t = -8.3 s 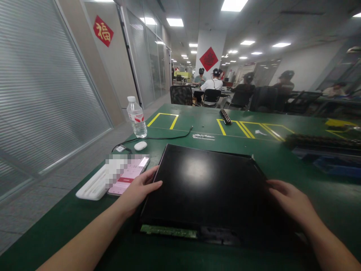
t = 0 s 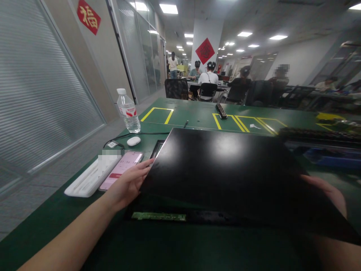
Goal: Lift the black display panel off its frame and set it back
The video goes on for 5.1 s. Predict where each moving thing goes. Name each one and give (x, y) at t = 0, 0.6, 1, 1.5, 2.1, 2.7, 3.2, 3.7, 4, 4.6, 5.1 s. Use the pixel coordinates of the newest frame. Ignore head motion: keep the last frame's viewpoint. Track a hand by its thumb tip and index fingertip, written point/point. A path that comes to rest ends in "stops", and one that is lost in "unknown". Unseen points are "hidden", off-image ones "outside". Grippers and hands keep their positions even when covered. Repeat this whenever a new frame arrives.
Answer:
black display panel: (226, 173) (199, 167) (187, 163) (190, 164) (194, 168) (194, 168) (194, 170) (196, 169) stops
left hand: (153, 170)/(159, 159) (136, 164)/(143, 150) (133, 161)/(134, 147) (140, 161)/(142, 146) (146, 164)/(145, 150) (149, 167)/(147, 150) (149, 171)/(150, 152) (152, 171)/(150, 154) (152, 171)/(150, 154) (155, 171)/(157, 154) (155, 170)/(154, 154)
right hand: (294, 179)/(302, 178) (266, 174)/(256, 172) (272, 169)/(259, 163) (273, 169)/(262, 162) (286, 167)/(267, 166) (288, 167)/(267, 166) (285, 166)/(267, 169) (284, 167)/(268, 169) (281, 167)/(267, 170) (277, 165)/(263, 171) (271, 166)/(260, 172)

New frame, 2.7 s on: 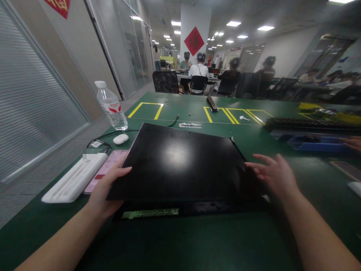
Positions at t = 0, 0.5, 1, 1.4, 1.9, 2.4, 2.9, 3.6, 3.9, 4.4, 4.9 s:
black display panel: (185, 163) (185, 165) (187, 163) (188, 163) (188, 163) (188, 163) (188, 164) (189, 163) (190, 165) (192, 168) (193, 169)
left hand: (137, 165)/(135, 148) (137, 168)/(138, 150) (141, 168)/(139, 151) (141, 168)/(139, 151) (144, 169)/(146, 151) (144, 167)/(143, 151) (145, 171)/(142, 152) (143, 162)/(143, 151) (145, 164)/(143, 156) (149, 176)/(143, 163) (149, 176)/(144, 165)
right hand: (274, 154)/(255, 155) (271, 154)/(255, 157) (270, 155)/(256, 158) (268, 155)/(255, 159) (264, 153)/(252, 160) (258, 155)/(249, 161) (255, 157)/(248, 161) (252, 158)/(249, 161) stops

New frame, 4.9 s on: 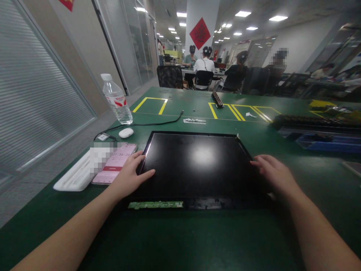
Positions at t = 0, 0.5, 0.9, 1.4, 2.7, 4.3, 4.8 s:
left hand: (154, 169)/(148, 158) (154, 168)/(149, 155) (151, 192)/(160, 166) (146, 195)/(160, 171) (146, 173)/(148, 162) (139, 172)/(146, 156) (139, 166)/(147, 157)

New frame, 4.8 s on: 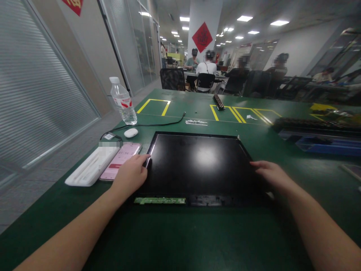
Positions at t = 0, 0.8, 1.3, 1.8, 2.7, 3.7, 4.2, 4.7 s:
black display panel: (200, 163) (200, 163) (199, 161) (201, 162) (202, 163) (202, 163) (200, 161) (205, 152)
left hand: (143, 165)/(150, 156) (142, 165)/(153, 157) (149, 159)/(143, 149) (152, 162)/(148, 149) (158, 169)/(157, 150) (157, 166)/(156, 146) (156, 164)/(153, 142) (145, 156)/(147, 138)
right hand: (256, 172)/(248, 164) (255, 167)/(248, 165) (257, 168)/(250, 165) (257, 167)/(250, 165) (257, 167)/(251, 166) (257, 166)/(252, 166) (254, 161)/(252, 159) (266, 153)/(260, 151)

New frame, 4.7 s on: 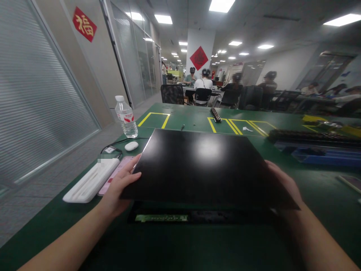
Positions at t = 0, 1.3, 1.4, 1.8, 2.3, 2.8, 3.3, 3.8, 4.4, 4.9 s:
black display panel: (203, 166) (283, 161) (284, 164) (285, 169) (274, 163) (272, 162) (274, 162) (259, 155) (219, 169) (210, 174)
left hand: (146, 170)/(148, 152) (160, 235)/(176, 196) (158, 232)/(176, 196) (157, 231)/(175, 196) (157, 230)/(175, 195) (158, 229)/(174, 196) (160, 225)/(174, 194) (158, 183)/(161, 170) (149, 171)/(151, 160) (147, 169)/(155, 158)
right hand: (263, 165)/(257, 163) (300, 174)/(304, 171) unknown

